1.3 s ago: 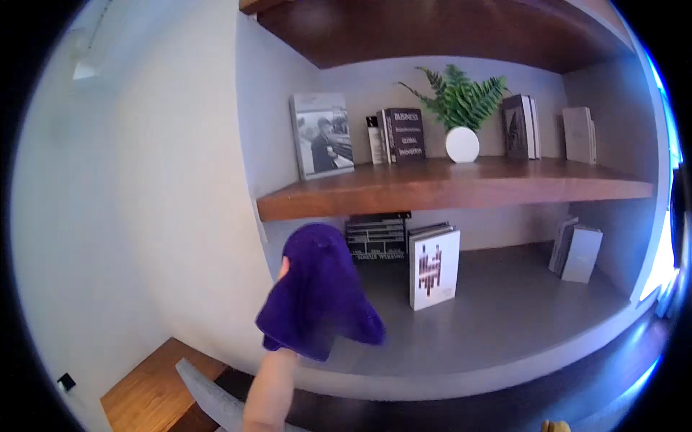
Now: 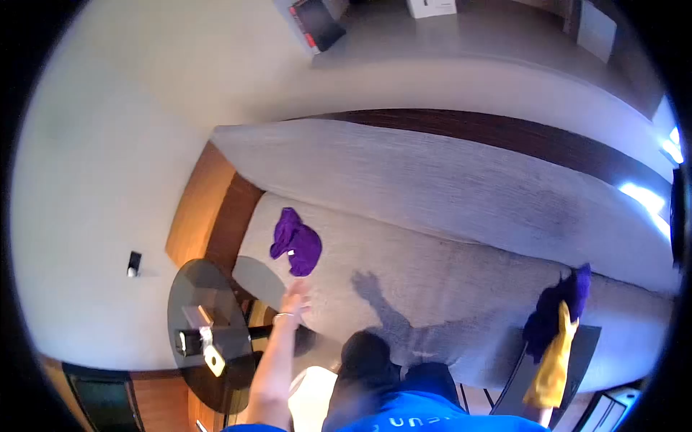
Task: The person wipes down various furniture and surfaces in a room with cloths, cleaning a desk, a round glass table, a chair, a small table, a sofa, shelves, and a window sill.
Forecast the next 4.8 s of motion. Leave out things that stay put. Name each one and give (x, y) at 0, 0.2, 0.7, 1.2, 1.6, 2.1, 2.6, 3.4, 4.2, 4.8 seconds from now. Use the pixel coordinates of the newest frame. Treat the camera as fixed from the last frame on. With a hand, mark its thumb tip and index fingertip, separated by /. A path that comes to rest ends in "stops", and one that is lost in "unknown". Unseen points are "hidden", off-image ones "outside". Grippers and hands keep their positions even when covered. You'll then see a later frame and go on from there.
purple cloth: (296, 242) (296, 242) (300, 246) (391, 333) (329, 354) (398, 331) (431, 345) (600, 330) stops
purple cloth: (556, 309) (537, 262) (381, 336) (419, 336) (498, 317) (455, 387) outside hidden hidden hidden
left hand: (304, 288)/(301, 280) (269, 272)/(260, 264) (297, 235)/(281, 220) (370, 348)/(379, 338) (323, 354)/(321, 342) (407, 362)/(415, 353) (482, 389)/(491, 379) unknown
right hand: (563, 301)/(561, 296) (530, 255)/(544, 250) (395, 334)/(384, 321) (412, 349)/(404, 349) (514, 339)/(515, 316) (453, 399)/(450, 390) outside unknown

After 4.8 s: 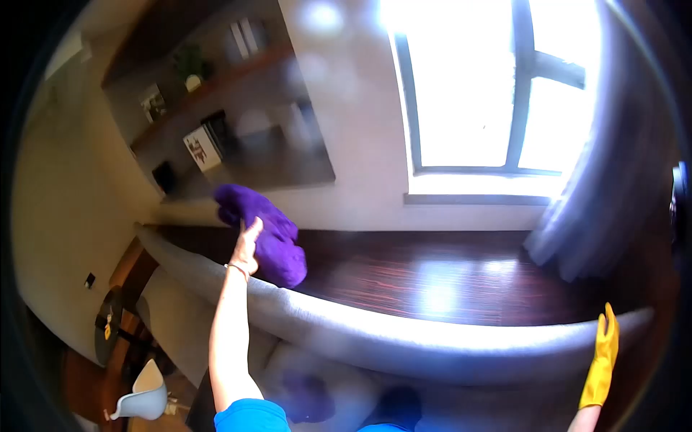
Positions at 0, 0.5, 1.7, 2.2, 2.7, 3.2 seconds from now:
purple cloth: (265, 235) (312, 290) (445, 319) (531, 324) (594, 321) (481, 252)
left hand: (257, 221)/(264, 216) (325, 263)/(310, 257) (434, 334)/(452, 331) (566, 262)/(567, 253) (583, 331)/(591, 331) (463, 237)/(470, 232)
right hand: (603, 324)/(608, 312) (604, 315)/(602, 315) (606, 302)/(606, 301) (655, 294)/(653, 297) (656, 292)/(654, 294) (648, 298)/(649, 295)

